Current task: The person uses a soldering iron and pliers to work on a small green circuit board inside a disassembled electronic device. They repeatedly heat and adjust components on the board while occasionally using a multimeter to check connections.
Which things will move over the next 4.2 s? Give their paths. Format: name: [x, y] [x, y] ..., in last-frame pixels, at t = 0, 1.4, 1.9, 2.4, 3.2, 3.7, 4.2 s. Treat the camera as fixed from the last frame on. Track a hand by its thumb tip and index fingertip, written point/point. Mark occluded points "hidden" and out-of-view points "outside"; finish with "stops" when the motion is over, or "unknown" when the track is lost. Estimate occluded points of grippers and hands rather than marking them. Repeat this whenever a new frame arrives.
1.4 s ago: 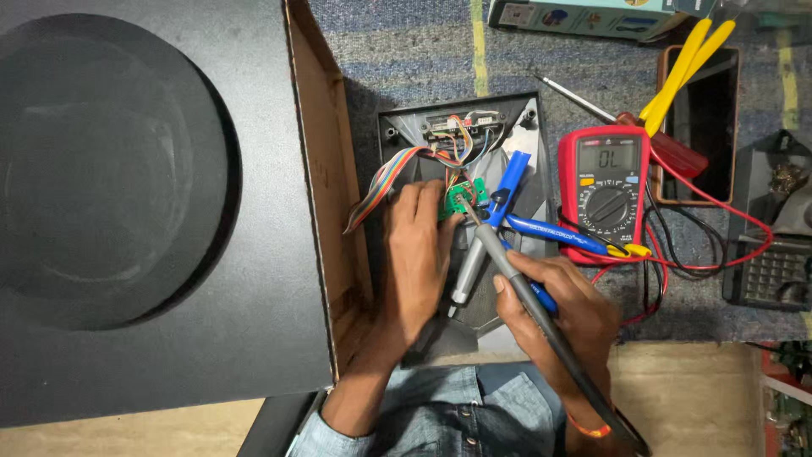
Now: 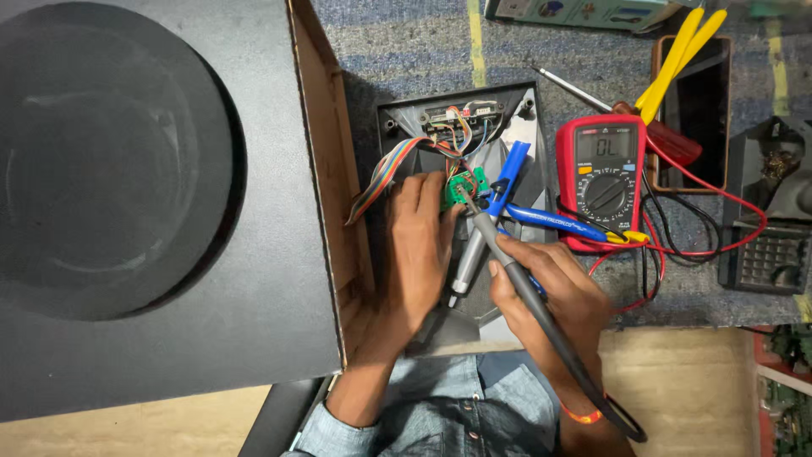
grey soldering iron: [520, 282] outside hidden hidden outside stops
small green circuit board: [466, 187] [482, 170] [445, 152] [457, 148] [474, 150] [459, 148] [459, 147]
left hand: [457, 207]/[444, 172] [475, 183]/[466, 153] [421, 160]/[437, 152] [435, 161]/[445, 149] [462, 164]/[457, 141] [440, 161]/[442, 144] [429, 163]/[443, 145]
right hand: [497, 266]/[506, 240] outside unknown

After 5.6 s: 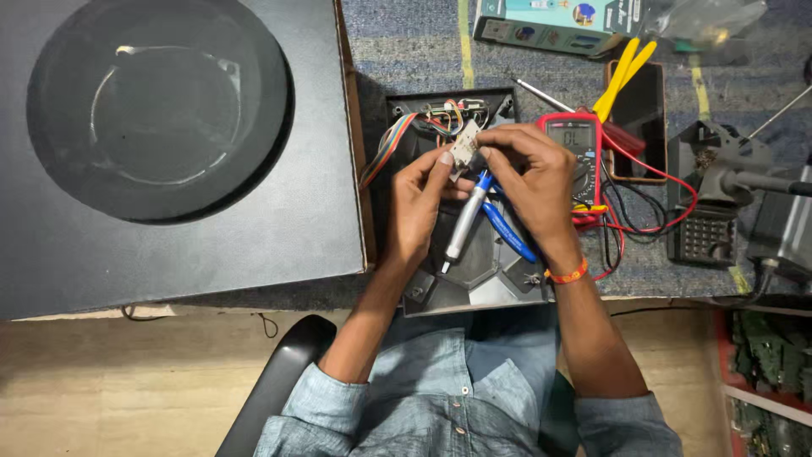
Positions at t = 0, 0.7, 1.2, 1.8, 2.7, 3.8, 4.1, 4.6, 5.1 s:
left hand: [448, 158]/[462, 148] [451, 160]/[466, 147] [456, 162]/[468, 148] [458, 164]/[466, 147] [465, 170]/[471, 146] [461, 166]/[467, 161] [456, 163]/[464, 158] [450, 156]/[460, 153] [452, 158]/[464, 157]

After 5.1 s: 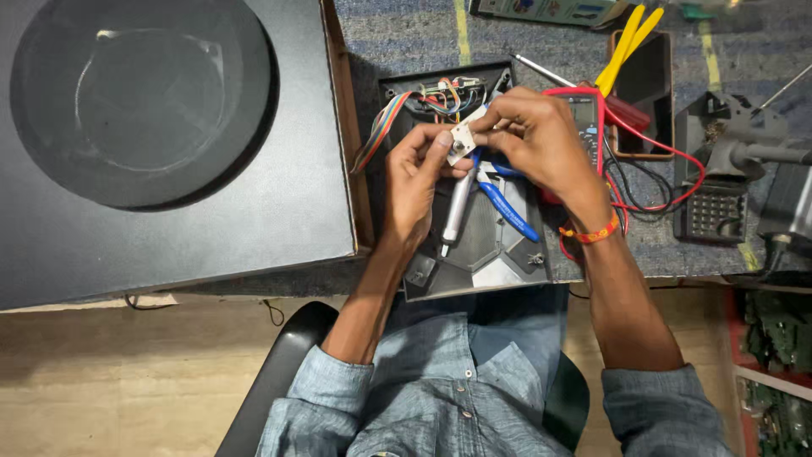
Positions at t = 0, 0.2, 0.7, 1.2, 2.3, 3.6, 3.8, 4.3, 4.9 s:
small green circuit board: [466, 136] [468, 136] [475, 142] [467, 143] [469, 151] [469, 152] [470, 151] [465, 154] [466, 129]
left hand: [446, 136]/[459, 135] [447, 139]/[459, 137] [468, 160]/[464, 142] [467, 162]/[454, 117] [471, 165]/[454, 130] [468, 168]/[456, 138] [471, 169]/[456, 137] [469, 166]/[455, 136] [463, 153]/[454, 121]
right hand: [485, 140]/[480, 126] [482, 139]/[481, 126] [493, 149]/[499, 117] [486, 164]/[493, 141] [487, 147]/[486, 127] [479, 140]/[494, 125] [481, 140]/[491, 122] [487, 143]/[483, 129] [496, 127]/[490, 110]

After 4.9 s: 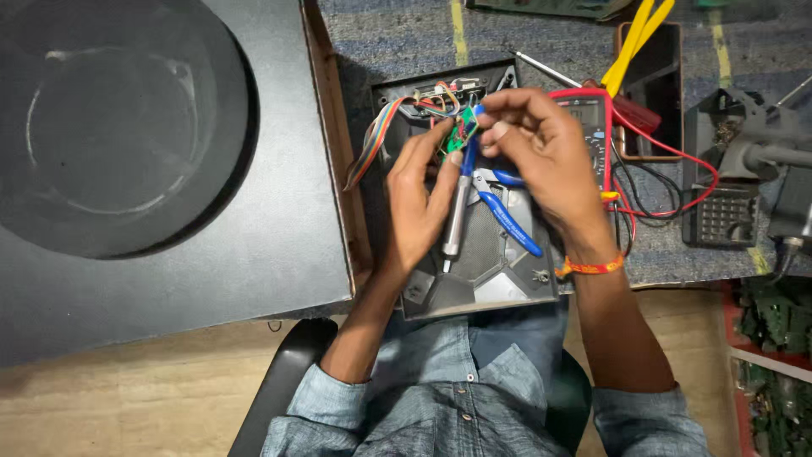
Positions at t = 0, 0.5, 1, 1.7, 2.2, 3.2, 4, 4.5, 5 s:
small metal potentiometer: hidden hidden [456, 125] [457, 128] hidden hidden hidden hidden [479, 134]
left hand: [459, 158]/[449, 122] [458, 151]/[446, 132] [431, 139]/[442, 140] [436, 141]/[451, 134] [431, 140]/[451, 137] [444, 147]/[459, 133] [448, 149]/[463, 134] [450, 149]/[467, 137] [458, 152]/[467, 138]
right hand: [495, 129]/[488, 109] [485, 139]/[485, 110] [462, 141]/[460, 97] [462, 135]/[462, 110] [464, 137]/[459, 111] [470, 140]/[468, 115] [478, 138]/[478, 122] stops

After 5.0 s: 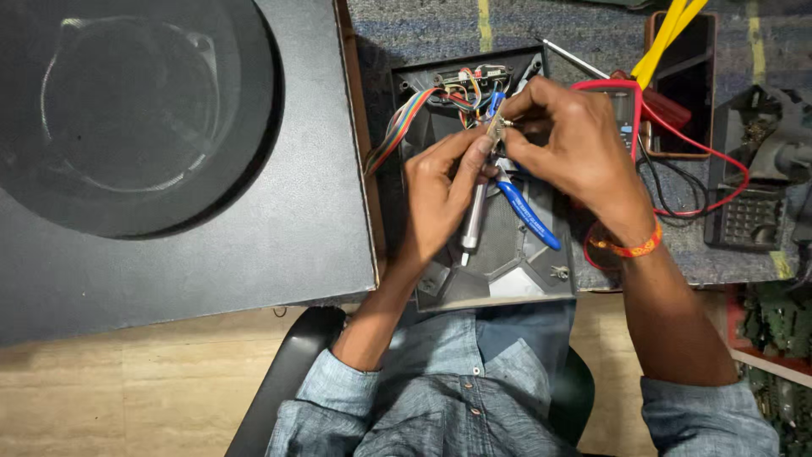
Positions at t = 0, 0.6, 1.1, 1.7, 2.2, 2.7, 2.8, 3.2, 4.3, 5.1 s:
small green circuit board: [495, 124] [496, 123] [492, 123] [491, 124] [488, 122] [477, 122] [478, 121] [479, 131] [478, 127] [481, 109]
small metal potentiometer: [506, 123] [508, 121] [507, 120] [504, 119] hidden hidden hidden hidden [499, 111] [490, 98]
left hand: [484, 142]/[493, 127] [490, 144]/[498, 126] [480, 136]/[492, 122] [477, 136]/[488, 122] [483, 139]/[490, 121] [463, 128]/[477, 115] [462, 128]/[476, 116] [459, 127]/[480, 121] [456, 119]/[479, 122] [475, 104]/[483, 113]
right hand: [506, 130]/[511, 112] [504, 129]/[512, 114] [505, 128]/[508, 109] [504, 130]/[508, 108] [503, 126]/[503, 115] [499, 123]/[497, 102] [500, 121]/[498, 106] [499, 122]/[492, 113] [504, 120]/[491, 97] [488, 112]/[491, 78]

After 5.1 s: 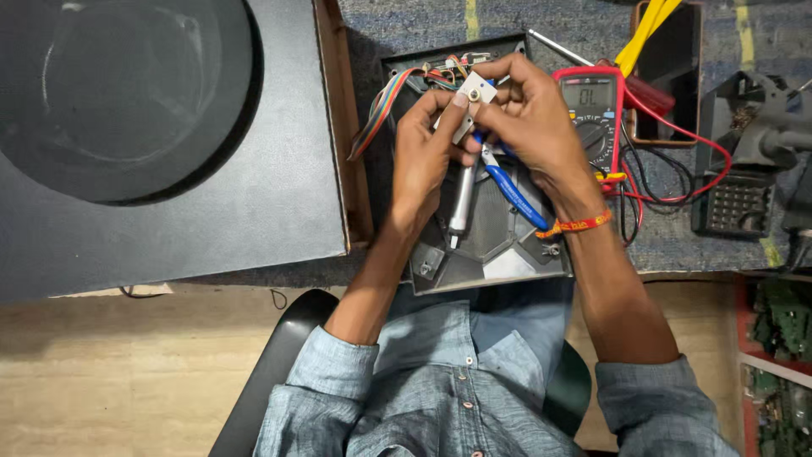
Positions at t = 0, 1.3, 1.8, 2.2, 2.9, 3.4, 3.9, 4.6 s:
grey soldering iron: [787, 140] [787, 140] [787, 140] [787, 140] [787, 140] [682, 153] [557, 168] [554, 175]
small green circuit board: [467, 105] [466, 107] [464, 103] [452, 103] stops
left hand: [461, 100]/[470, 110] [471, 127]/[446, 94] [463, 120]/[454, 106] [435, 110]/[440, 105] [429, 110]/[441, 109] [430, 108]/[444, 105] [427, 109]/[441, 108] [429, 111]/[442, 115]
right hand: [473, 107]/[475, 76] [486, 85]/[489, 85] [471, 76]/[477, 82] [591, 100]/[596, 85] [742, 243]/[752, 241] [754, 221]/[769, 214] [547, 165]/[554, 151] [540, 170]/[548, 155]

